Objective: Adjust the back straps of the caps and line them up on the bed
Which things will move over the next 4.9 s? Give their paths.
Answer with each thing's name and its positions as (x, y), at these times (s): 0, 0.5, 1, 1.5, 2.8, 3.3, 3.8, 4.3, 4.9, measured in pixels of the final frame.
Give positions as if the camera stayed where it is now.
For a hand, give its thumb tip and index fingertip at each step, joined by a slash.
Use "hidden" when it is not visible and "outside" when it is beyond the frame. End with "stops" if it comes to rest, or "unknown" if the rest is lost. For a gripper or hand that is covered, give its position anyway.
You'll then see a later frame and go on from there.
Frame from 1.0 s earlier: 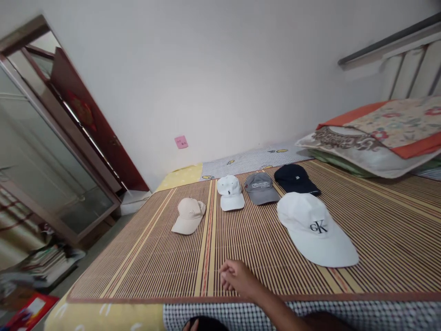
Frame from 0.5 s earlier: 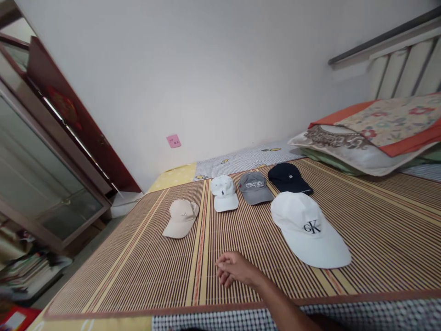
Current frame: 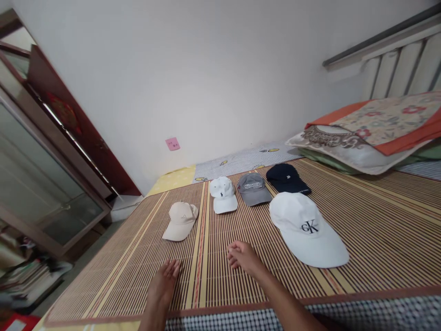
beige cap: (181, 220) (181, 220) (181, 220) (179, 224) (216, 216) (215, 227) (224, 238) (226, 240) (225, 241)
left hand: (166, 255)/(171, 254) (170, 235)/(173, 234) (170, 233)/(174, 231) (176, 242)/(178, 236) (212, 237)/(210, 229) (197, 240)/(198, 233) (209, 246)/(210, 235) (213, 238)/(222, 230) (212, 237)/(216, 225)
right hand: (226, 247)/(227, 251) (227, 249)/(228, 253) (226, 250)/(227, 254) (226, 252)/(226, 255) (228, 225)/(225, 224) (236, 234)/(230, 235) (240, 229)/(235, 227) (240, 230)/(235, 227) (239, 236)/(232, 229)

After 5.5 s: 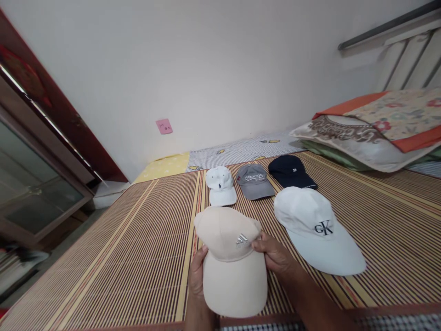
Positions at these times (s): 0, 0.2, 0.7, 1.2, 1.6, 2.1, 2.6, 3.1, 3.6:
beige cap: (232, 255) (232, 255) (232, 258) (232, 261) (233, 261) (233, 262) (234, 264) (236, 265) (236, 273)
left hand: (210, 244)/(220, 233) (211, 248)/(214, 235) (203, 248)/(206, 231) (204, 259)/(201, 236) (209, 255)/(209, 242) (208, 245)/(209, 233) (203, 241)/(204, 230) (209, 246)/(212, 237) (203, 247)/(210, 240)
right hand: (251, 245)/(238, 231) (254, 240)/(243, 228) (253, 243)/(242, 230) (252, 227)/(242, 229) (256, 224)/(249, 223) (257, 222)/(248, 218) (256, 215)/(245, 216) (254, 220)/(242, 221) (254, 238)/(244, 229)

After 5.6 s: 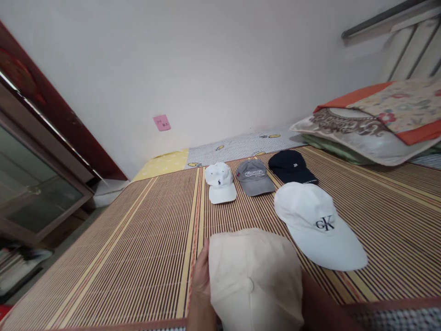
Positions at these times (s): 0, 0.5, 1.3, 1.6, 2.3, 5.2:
beige cap: (254, 280) (251, 285) (237, 283) (236, 283) (245, 277) (223, 279)
left hand: (212, 240)/(225, 237) (214, 251)/(218, 247) (201, 245)/(199, 245) (204, 244)/(205, 239) (206, 240)/(215, 235) unknown

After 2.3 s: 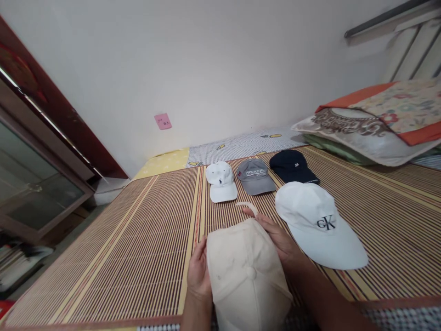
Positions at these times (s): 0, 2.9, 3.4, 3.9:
beige cap: (247, 273) (225, 276) (224, 276) (223, 271)
right hand: (252, 217)/(244, 209) (231, 232)/(227, 233) (230, 233)/(228, 233) (233, 229)/(230, 230)

